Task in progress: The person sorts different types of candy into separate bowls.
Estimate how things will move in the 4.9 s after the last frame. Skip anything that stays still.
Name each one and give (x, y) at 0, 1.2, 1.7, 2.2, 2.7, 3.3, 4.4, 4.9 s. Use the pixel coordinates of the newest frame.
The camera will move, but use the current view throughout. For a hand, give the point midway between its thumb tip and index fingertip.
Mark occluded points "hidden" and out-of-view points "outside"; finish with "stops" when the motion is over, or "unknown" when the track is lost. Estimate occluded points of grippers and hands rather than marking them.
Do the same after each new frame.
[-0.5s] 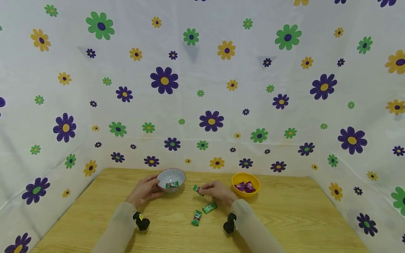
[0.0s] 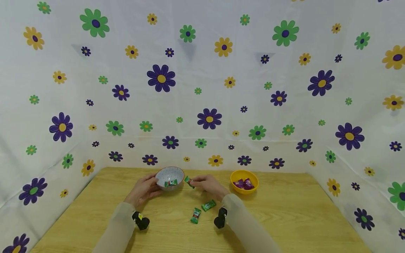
green wrapped candy: (189, 181) (174, 177) (169, 181) stops
right hand: (185, 179) (172, 173) (172, 174) (181, 177) (192, 184) (199, 191) (202, 197) (202, 199)

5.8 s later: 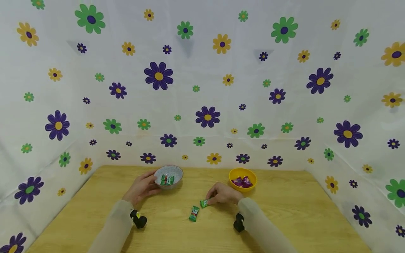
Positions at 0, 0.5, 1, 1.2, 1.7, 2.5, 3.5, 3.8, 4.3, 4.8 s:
green wrapped candy: (206, 202) (204, 196) (196, 188) (193, 187) (184, 181) (171, 176) stops
right hand: (200, 197) (198, 191) (190, 183) (188, 182) (180, 177) (168, 173) (178, 180) (182, 184) (186, 196) (187, 203)

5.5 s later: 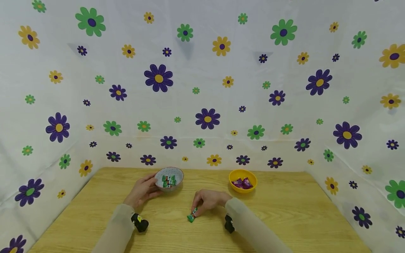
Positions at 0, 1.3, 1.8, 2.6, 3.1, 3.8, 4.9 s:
green wrapped candy: (192, 215) (180, 180) (177, 179) (174, 181) (174, 181) (174, 181) hidden
right hand: (188, 207) (179, 177) (176, 173) (177, 173) (185, 177) (202, 175) (209, 182)

